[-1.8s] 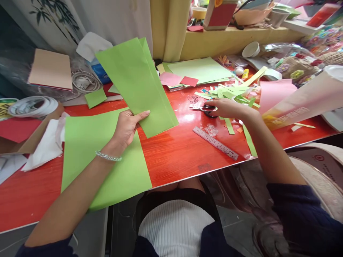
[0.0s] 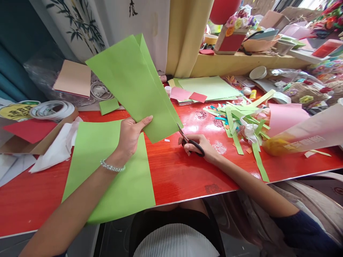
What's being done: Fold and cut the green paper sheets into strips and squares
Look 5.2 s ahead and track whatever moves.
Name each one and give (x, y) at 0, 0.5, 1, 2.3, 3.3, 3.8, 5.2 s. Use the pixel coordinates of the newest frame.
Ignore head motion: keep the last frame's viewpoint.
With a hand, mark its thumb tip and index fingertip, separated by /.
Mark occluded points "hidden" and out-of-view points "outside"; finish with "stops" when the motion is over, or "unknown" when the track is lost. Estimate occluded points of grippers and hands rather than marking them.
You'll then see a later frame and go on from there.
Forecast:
creased green paper sheet: (138, 89) (139, 92) (145, 95) (154, 101) (159, 107) (161, 110) (167, 118)
folded green paper sheet: (135, 89) (136, 92) (142, 95) (151, 102) (157, 108) (160, 111) (166, 119)
left hand: (154, 117)/(152, 117) (155, 118)/(150, 120) (158, 122)/(150, 128) (163, 126)/(160, 124) unknown
right hand: (182, 147)/(182, 148) (180, 147)/(182, 149) (180, 145)/(178, 145) (180, 144)/(177, 131) (180, 142)/(183, 122) (181, 140)/(184, 121) (183, 137)/(184, 120)

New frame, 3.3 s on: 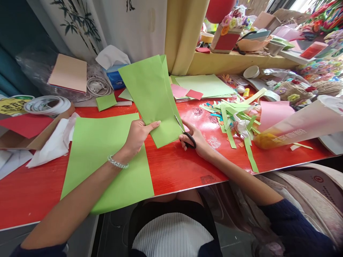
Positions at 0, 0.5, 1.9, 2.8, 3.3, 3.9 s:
creased green paper sheet: (157, 102) (159, 105) (164, 113) (166, 117) (168, 118) (169, 121)
folded green paper sheet: (155, 103) (158, 106) (163, 114) (165, 117) (167, 118) (169, 121)
right hand: (177, 135)/(180, 118) (178, 134)/(181, 117) (180, 131)/(181, 116) (181, 131)/(185, 115) (184, 129)/(185, 114) (183, 128)/(185, 114)

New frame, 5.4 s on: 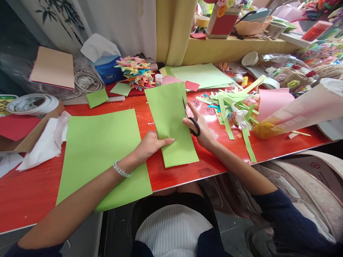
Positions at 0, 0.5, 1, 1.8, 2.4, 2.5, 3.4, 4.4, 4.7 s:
creased green paper sheet: (171, 124) (172, 126) (173, 128) (176, 128) (97, 81) (101, 83) (144, 102) (162, 107) (144, 102)
folded green paper sheet: (171, 125) (172, 126) (174, 128) (176, 129) (93, 74) (98, 77) (144, 102) (166, 105) (166, 102)
black-handled scissors: (189, 119) (191, 118) (192, 117) (196, 112) (169, 150) (168, 153) (163, 153) stops
left hand: (176, 141)/(176, 137) (178, 142)/(178, 138) (178, 144)/(179, 138) (179, 144)/(179, 140) (120, 95)/(116, 88) (124, 97)/(121, 91) (155, 121)/(153, 119) (151, 110)/(153, 115) (147, 106)/(147, 116)

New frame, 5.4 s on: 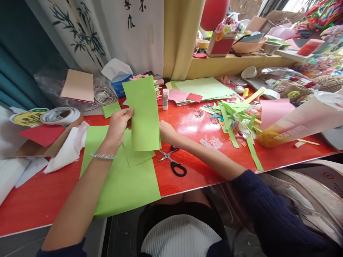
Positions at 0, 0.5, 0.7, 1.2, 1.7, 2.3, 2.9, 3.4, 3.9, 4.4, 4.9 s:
creased green paper sheet: (144, 114) (151, 115) (154, 115) (154, 110) (159, 120) (161, 119) (166, 130) (191, 128) (201, 157) (208, 163) (213, 159)
folded green paper sheet: (134, 153) (119, 136) stops
black-handled scissors: (171, 159) (171, 159) (171, 159) (171, 159) (171, 159) (171, 159) (171, 159) (171, 159) (161, 141) (152, 132) (152, 132)
left hand: (136, 109)/(135, 116) (140, 108)/(142, 115) (143, 109)/(149, 113) (160, 116)/(155, 102) (161, 121)/(167, 117) (149, 112)/(155, 113) (170, 128)/(174, 123) (170, 131)/(172, 127) (157, 137)/(166, 135) (181, 156)/(182, 160) (199, 158)/(188, 164)
right hand: (154, 130)/(153, 134) (161, 120)/(159, 125) (162, 119)/(164, 126) (162, 121)/(173, 125) (159, 120)/(170, 130) (163, 116)/(173, 123) (182, 136)/(187, 143) (223, 129)/(225, 136) (232, 153)/(230, 159) (230, 181)/(218, 165) (236, 168)/(230, 161)

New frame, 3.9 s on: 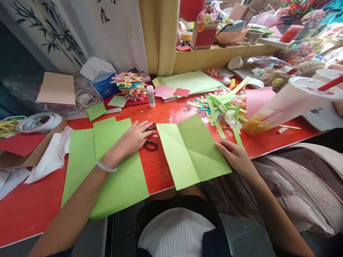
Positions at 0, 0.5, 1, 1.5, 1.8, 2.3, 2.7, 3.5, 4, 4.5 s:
creased green paper sheet: (189, 152) (195, 157) (200, 152) (192, 151) (184, 151) (181, 152) (181, 152) (180, 148) stops
black-handled scissors: (148, 139) (138, 132) stops
patterned clear ruler: hidden hidden hidden hidden (197, 133) (183, 146) (178, 135) stops
left hand: (144, 135)/(154, 133) (167, 153)/(170, 157) (183, 153)/(175, 160) (184, 154)/(188, 141) (175, 147)/(181, 140) (174, 147)/(164, 125) (166, 139)/(155, 127) (158, 131)/(148, 133) (161, 124)/(159, 123) (160, 132)/(152, 132)
right hand: (216, 145)/(216, 151) (216, 172)/(204, 158) (222, 159)/(217, 153) (220, 144)/(219, 147) (206, 142)/(204, 126) (179, 146)/(171, 131) (174, 136)/(167, 122) (175, 139)/(167, 125) (175, 139)/(167, 124) (176, 133)/(168, 125)

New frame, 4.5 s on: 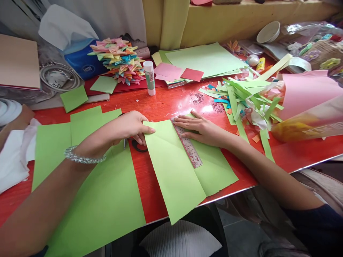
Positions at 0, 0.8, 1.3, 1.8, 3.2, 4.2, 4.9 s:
creased green paper sheet: (186, 156) (186, 156) (187, 156) (187, 157) (171, 137) (183, 153) (183, 154)
patterned clear ruler: (188, 146) (188, 146) (188, 147) (188, 147) (203, 118) (187, 138) (185, 140)
left hand: (160, 136)/(149, 135) (159, 133)/(149, 135) (155, 127)/(150, 134) (160, 120)/(153, 128) (194, 158)/(185, 157) (161, 126)/(154, 118) (157, 122)/(153, 118)
right hand: (182, 134)/(171, 122) (182, 136)/(171, 123) (182, 137)/(170, 123) (182, 137)/(171, 123) (202, 119)/(196, 108) (180, 138)/(174, 113) (176, 134)/(169, 117)

